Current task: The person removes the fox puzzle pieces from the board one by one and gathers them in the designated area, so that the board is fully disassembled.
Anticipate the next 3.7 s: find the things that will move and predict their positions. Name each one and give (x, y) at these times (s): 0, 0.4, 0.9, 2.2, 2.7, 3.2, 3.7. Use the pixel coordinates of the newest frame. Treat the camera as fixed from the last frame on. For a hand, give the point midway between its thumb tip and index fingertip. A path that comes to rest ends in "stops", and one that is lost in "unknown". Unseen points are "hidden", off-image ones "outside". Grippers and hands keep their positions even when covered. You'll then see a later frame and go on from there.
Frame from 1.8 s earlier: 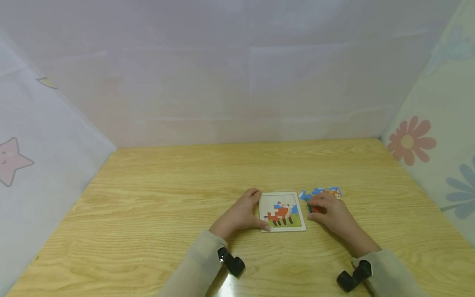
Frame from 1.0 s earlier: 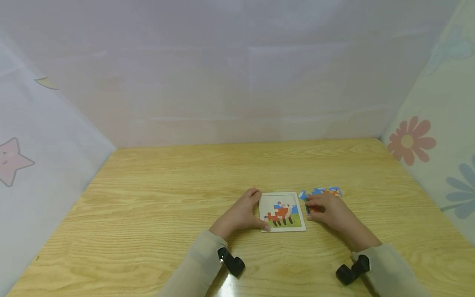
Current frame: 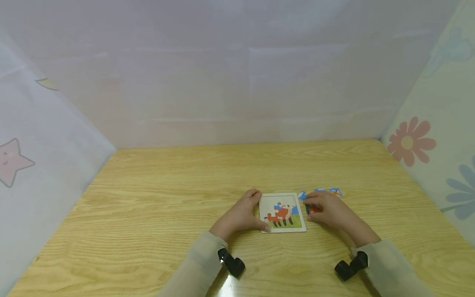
right hand: (299, 210) (299, 209) (297, 207) (288, 207) (274, 210) (272, 211) unknown

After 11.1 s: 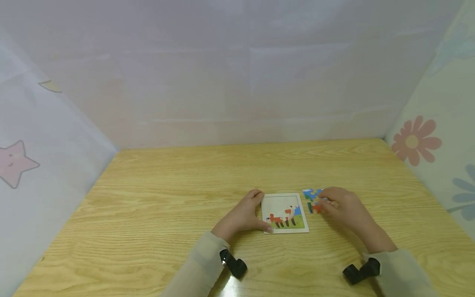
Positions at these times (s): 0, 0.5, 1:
right hand: (312, 201) (294, 210) (283, 212)

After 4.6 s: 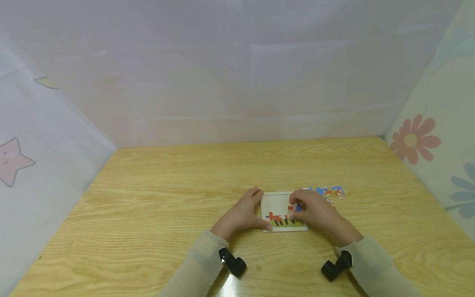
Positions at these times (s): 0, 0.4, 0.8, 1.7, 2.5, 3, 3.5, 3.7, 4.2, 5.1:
fox chest and blue sky puzzle piece: (296, 208) (300, 207) (304, 207) (326, 205) (342, 205) (346, 205) (345, 206) (345, 206) (345, 207) hidden
right hand: (284, 212) (287, 209) (293, 209) (313, 206) (328, 205) (332, 206) (332, 208) (333, 209) (334, 208) (309, 203)

